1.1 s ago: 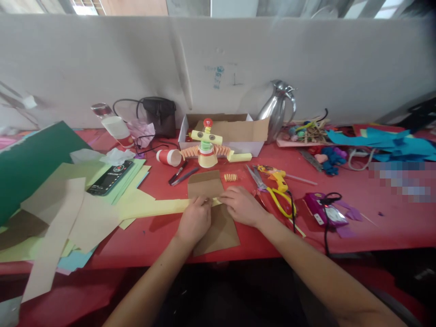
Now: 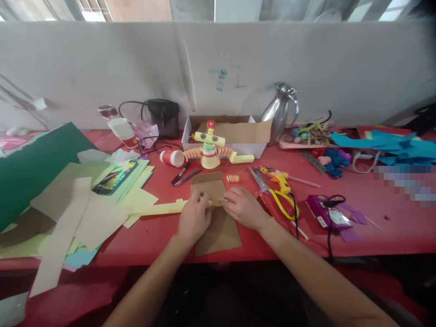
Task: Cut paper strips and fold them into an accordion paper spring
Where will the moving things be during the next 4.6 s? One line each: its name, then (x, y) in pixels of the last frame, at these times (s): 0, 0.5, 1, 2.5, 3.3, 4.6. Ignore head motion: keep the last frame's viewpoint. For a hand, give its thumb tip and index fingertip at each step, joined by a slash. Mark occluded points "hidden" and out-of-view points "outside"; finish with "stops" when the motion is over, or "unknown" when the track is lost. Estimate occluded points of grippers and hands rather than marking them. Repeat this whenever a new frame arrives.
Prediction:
long pale yellow paper strip: (176, 208) (173, 208) (171, 208) (176, 199) (177, 201) (170, 204)
left hand: (211, 206)/(212, 199) (206, 205)/(208, 206) (203, 203)/(203, 204) (200, 198)/(197, 199) (185, 200)/(183, 202) (165, 203)/(162, 204)
right hand: (224, 206)/(220, 206) (222, 203)/(219, 205) (220, 200)/(219, 202) (220, 196)/(219, 197) (214, 209)/(208, 200) (208, 202)/(209, 202)

